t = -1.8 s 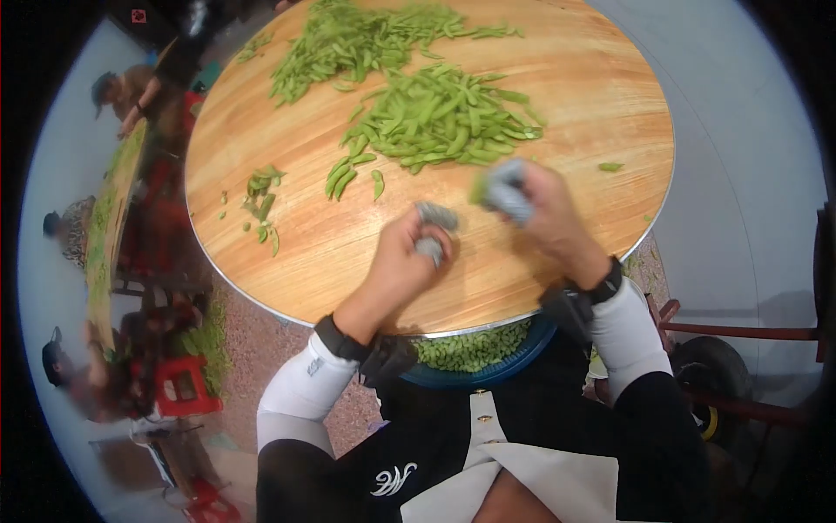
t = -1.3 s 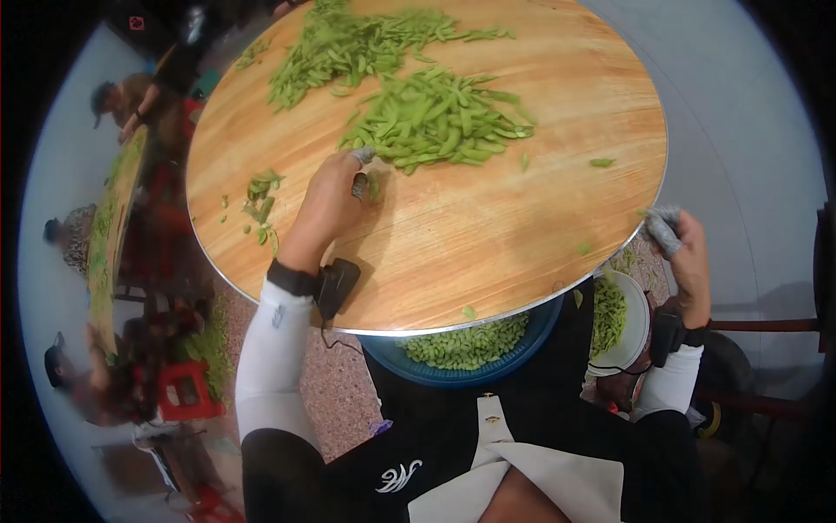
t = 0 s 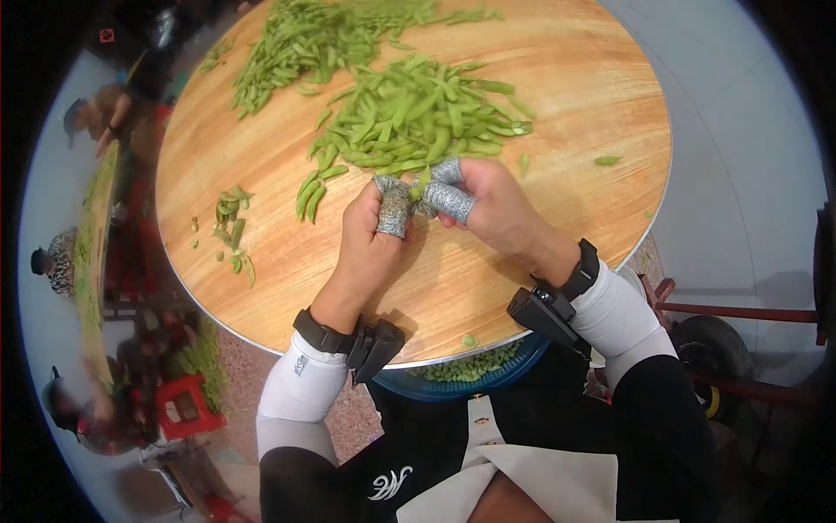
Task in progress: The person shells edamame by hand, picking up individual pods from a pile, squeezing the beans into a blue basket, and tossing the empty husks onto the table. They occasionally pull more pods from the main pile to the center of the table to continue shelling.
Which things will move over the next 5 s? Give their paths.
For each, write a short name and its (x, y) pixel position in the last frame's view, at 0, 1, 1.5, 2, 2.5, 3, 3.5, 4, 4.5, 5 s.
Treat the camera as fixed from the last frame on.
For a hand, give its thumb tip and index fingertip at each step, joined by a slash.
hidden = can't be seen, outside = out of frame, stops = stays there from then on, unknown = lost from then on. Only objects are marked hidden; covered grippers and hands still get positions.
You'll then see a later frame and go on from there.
green edamame pod: (419, 187) (439, 224) (432, 245) (439, 268) (438, 276) (449, 283) (442, 270) (448, 270) (459, 267) (464, 290)
left hand: (407, 194)/(411, 197) (405, 222)/(411, 214) (412, 250)/(417, 255) (407, 252)/(413, 259) (416, 261)/(415, 268) (424, 256)/(426, 265) (429, 249)/(428, 253) (431, 265)/(430, 256) (436, 268)/(440, 255) (447, 287)/(447, 272)
right hand: (429, 194)/(427, 198) (459, 240)/(455, 236) (438, 254)/(435, 249) (447, 271)/(442, 270) (445, 274)/(439, 270) (462, 271)/(449, 265) (449, 267)/(446, 260) (459, 267)/(452, 258) (498, 225)/(501, 196) (485, 295)/(484, 282)

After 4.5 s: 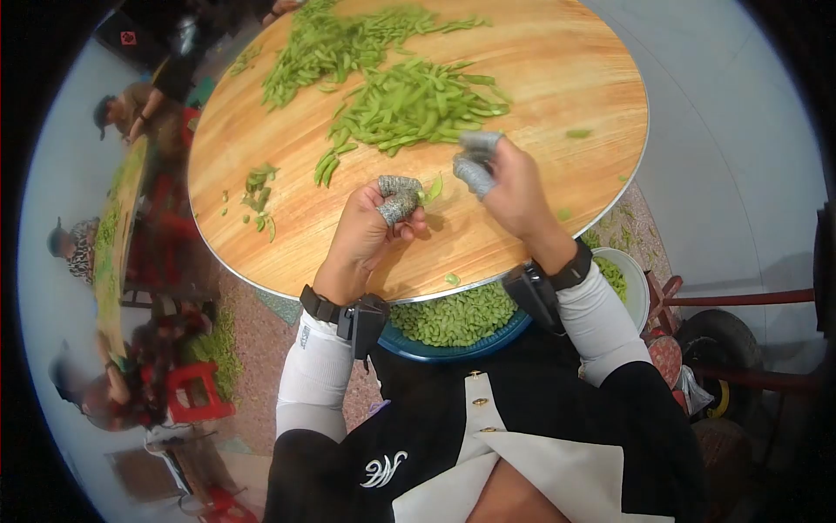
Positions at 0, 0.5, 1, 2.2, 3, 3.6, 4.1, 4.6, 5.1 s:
green edamame pod: (430, 192) (433, 208) (420, 202) (498, 197) hidden hidden hidden hidden hidden
green edamame pod: hidden hidden hidden hidden (342, 149) (398, 151) (400, 151) (404, 159) (407, 157)
left hand: (414, 197)/(418, 190) (423, 212)/(423, 201) (415, 205)/(414, 195) (424, 249)/(437, 234) (332, 168)/(327, 160) (395, 154)/(392, 138) (394, 154)/(396, 157) (399, 165)/(403, 160) (412, 173)/(402, 162)
right hand: (461, 164)/(464, 144) (453, 219)/(452, 208) (445, 213)/(440, 207) (509, 195)/(508, 188) (541, 148)/(535, 139) (414, 148)/(411, 145) (413, 155)/(409, 158) stops

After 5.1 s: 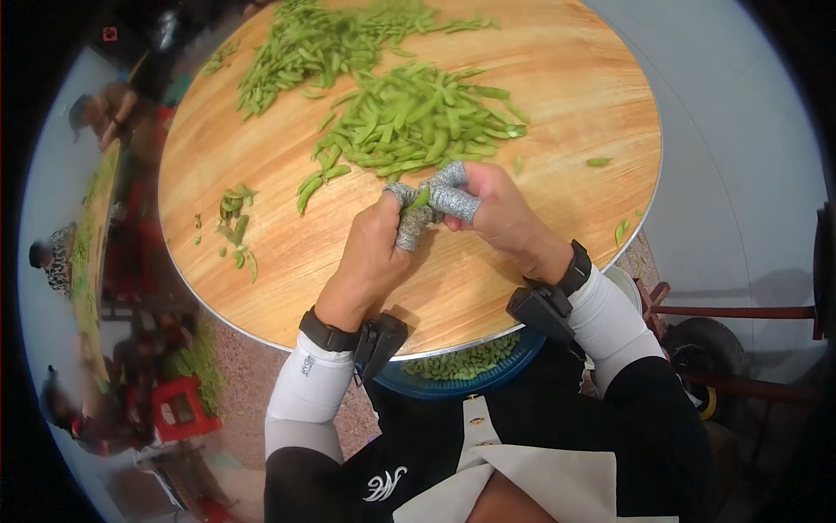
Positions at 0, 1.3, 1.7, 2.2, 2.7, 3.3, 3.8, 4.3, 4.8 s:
left hand: (426, 217)/(413, 202) (409, 195)/(412, 196) (412, 196)/(410, 196) (409, 194)/(405, 198) (422, 202)/(420, 199) (371, 179)/(390, 178) (419, 203)/(416, 193) (409, 215)/(411, 200) (423, 218)/(422, 197)
right hand: (433, 196)/(429, 200) (433, 203)/(425, 196) (427, 209)/(421, 201) (424, 210)/(422, 208) (435, 202)/(438, 206) (448, 185)/(446, 188) (436, 212)/(433, 210) (442, 219)/(441, 214) (443, 219)/(438, 211)

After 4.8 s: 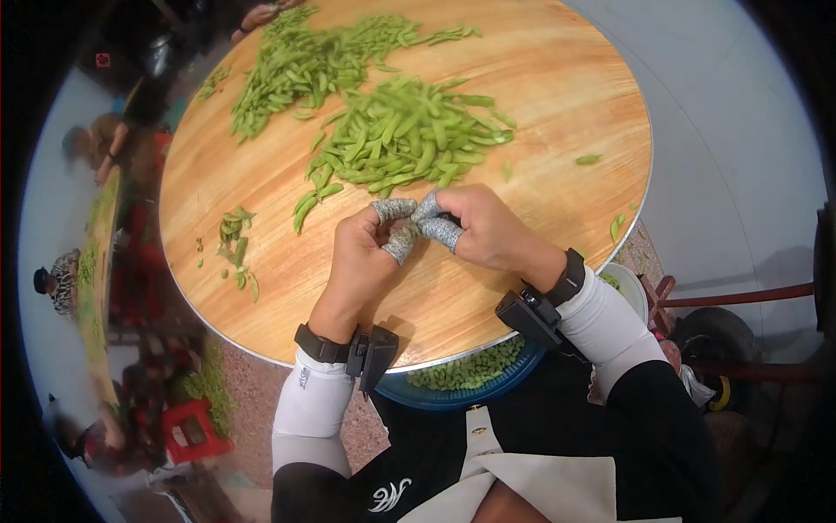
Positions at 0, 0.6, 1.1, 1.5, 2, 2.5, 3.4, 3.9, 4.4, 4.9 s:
green edamame pod: (415, 222) (481, 167) (506, 137) hidden hidden hidden hidden hidden hidden hidden
green edamame pod: hidden hidden hidden hidden (454, 180) (452, 188) (450, 202) (451, 188) (446, 194) (442, 203)
left hand: (414, 229)/(412, 209) (416, 256)/(423, 243) (481, 315)/(487, 295) (438, 186)/(424, 182) (448, 183)/(434, 177) (440, 194)/(430, 184) (442, 206)/(444, 208) (454, 216)/(441, 193) (439, 207)/(438, 192) (442, 204)/(444, 196)
right hand: (433, 229)/(427, 222) (496, 175)/(491, 175) (515, 148)/(517, 143) (499, 165)/(497, 162) (494, 173)/(490, 170) (494, 173)/(491, 173) (461, 203)/(462, 210) (459, 193)/(463, 201) (454, 194)/(455, 198) (454, 205)/(449, 201)

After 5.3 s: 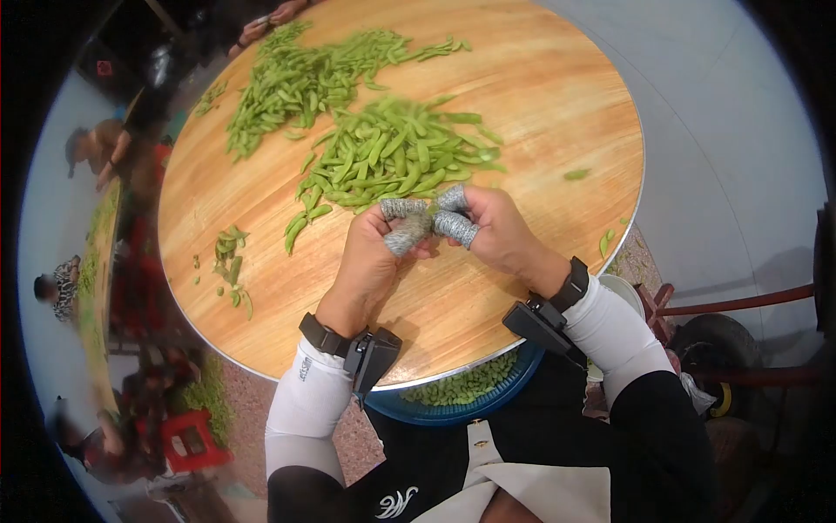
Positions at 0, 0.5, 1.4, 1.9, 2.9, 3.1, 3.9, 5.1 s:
green edamame pod: (432, 213) (503, 149) (583, 118) stops
green edamame pod: hidden hidden hidden (400, 225) (411, 208) stops
left hand: (424, 221)/(424, 209) (466, 351)/(477, 334) (325, 221)/(330, 208) (377, 223)/(380, 203) (397, 231)/(399, 227) (396, 234)/(398, 227) (412, 249)/(399, 224) (410, 239)/(401, 231)
right hand: (438, 219)/(436, 218) (506, 162)/(500, 163) (456, 202)/(436, 192) (415, 224)/(405, 216) (425, 215)/(416, 227) (425, 217)/(415, 223) (426, 214)/(418, 218) (417, 224)/(414, 230)

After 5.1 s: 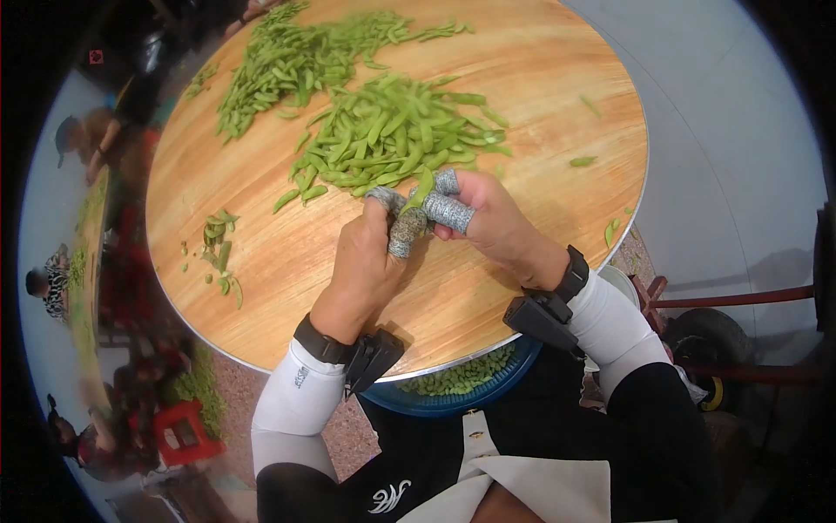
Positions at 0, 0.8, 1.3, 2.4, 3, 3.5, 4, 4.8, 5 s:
green edamame pod: (421, 191) (409, 202) (440, 191) (553, 144) stops
green edamame pod: hidden hidden hidden (336, 183) (386, 196) (368, 195) (388, 202) (395, 191) (394, 191)
left hand: (414, 222)/(403, 213) (401, 201)/(411, 206) (416, 230)/(419, 230) (329, 192)/(332, 185) (377, 200)/(375, 182) (359, 190)/(365, 182) (379, 199)/(375, 194) (383, 208)/(383, 197) (391, 209)/(389, 191)
right hand: (423, 206)/(419, 212) (424, 214)/(424, 214) (447, 180)/(440, 183) (402, 197)/(387, 185) (400, 187)/(398, 196) (402, 197)/(396, 202) (401, 205)/(401, 211) (402, 200)/(400, 200) (408, 195)/(406, 195)

